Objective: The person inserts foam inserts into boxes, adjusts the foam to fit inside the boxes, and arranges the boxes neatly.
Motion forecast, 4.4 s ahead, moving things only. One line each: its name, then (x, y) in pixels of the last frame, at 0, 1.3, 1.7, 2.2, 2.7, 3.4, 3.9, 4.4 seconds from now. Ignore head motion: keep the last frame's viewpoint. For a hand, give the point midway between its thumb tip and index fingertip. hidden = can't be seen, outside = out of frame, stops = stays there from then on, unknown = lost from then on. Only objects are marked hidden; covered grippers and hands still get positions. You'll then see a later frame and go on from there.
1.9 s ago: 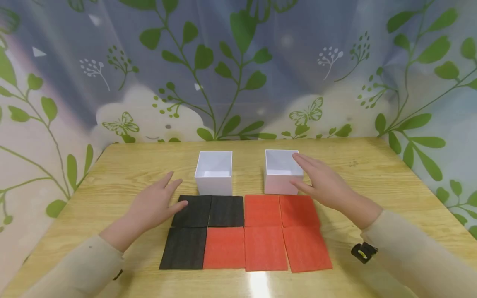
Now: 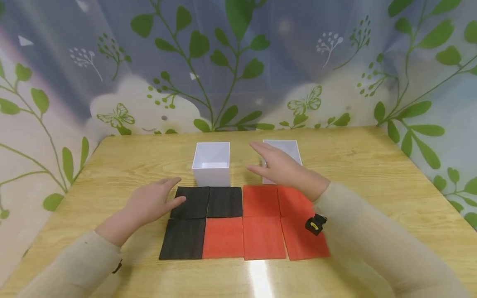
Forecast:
left hand: (186, 187) (184, 187) (189, 187) (187, 189) (188, 192) (187, 194) (185, 195) (187, 203)
right hand: (247, 153) (222, 152) stops

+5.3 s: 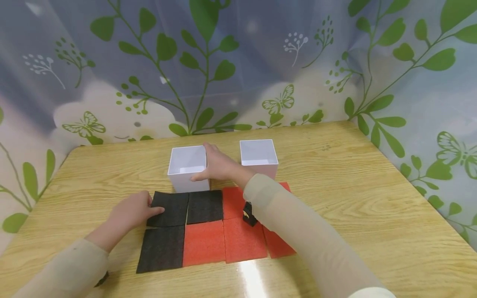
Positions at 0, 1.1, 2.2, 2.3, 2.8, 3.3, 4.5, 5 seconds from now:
black foam square: (168, 209) (158, 204) (165, 183) (166, 181) (170, 171) (174, 166) (181, 161) (184, 160)
left hand: (161, 209) (149, 198) (154, 180) (156, 177) (160, 168) (162, 165) (172, 161) (174, 158)

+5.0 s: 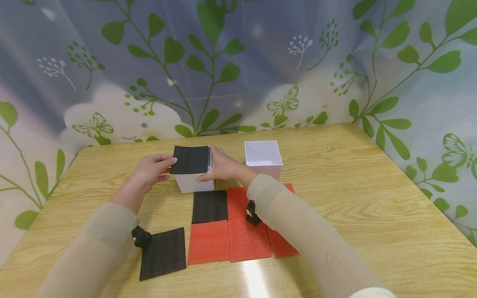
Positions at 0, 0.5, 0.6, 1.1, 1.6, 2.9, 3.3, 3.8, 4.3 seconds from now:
left hand: (180, 158) (181, 158) (181, 158) (181, 158) (181, 158) (182, 159) (182, 159) (183, 161) (194, 157)

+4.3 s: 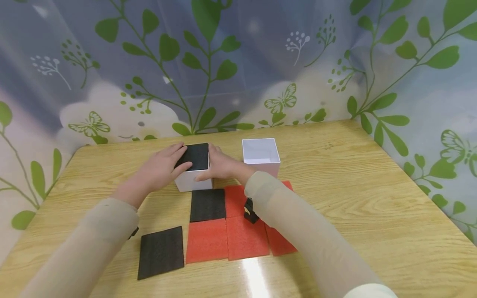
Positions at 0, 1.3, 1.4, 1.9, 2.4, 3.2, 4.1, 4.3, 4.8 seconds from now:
left hand: (191, 155) (209, 175) (210, 175) (214, 160) (216, 162) (212, 174) (184, 153) stops

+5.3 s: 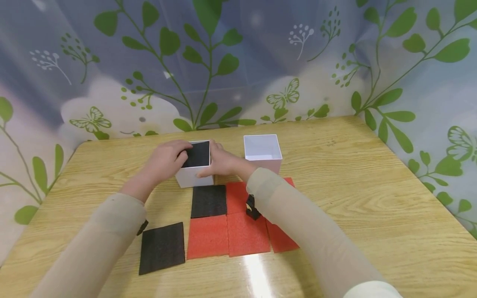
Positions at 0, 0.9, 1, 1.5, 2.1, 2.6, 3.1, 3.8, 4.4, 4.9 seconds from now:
left hand: (192, 148) (207, 149) (207, 150) (209, 168) (190, 164) (184, 166) (184, 164) (191, 151) (205, 147) (206, 151)

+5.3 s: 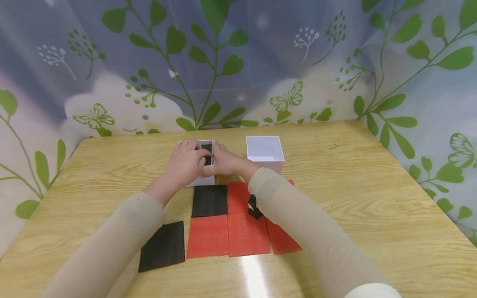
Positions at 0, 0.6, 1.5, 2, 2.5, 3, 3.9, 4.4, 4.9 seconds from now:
left hand: (208, 155) (209, 162) (190, 165) (179, 168) (175, 173) (171, 193) (178, 243) (174, 241) (175, 233)

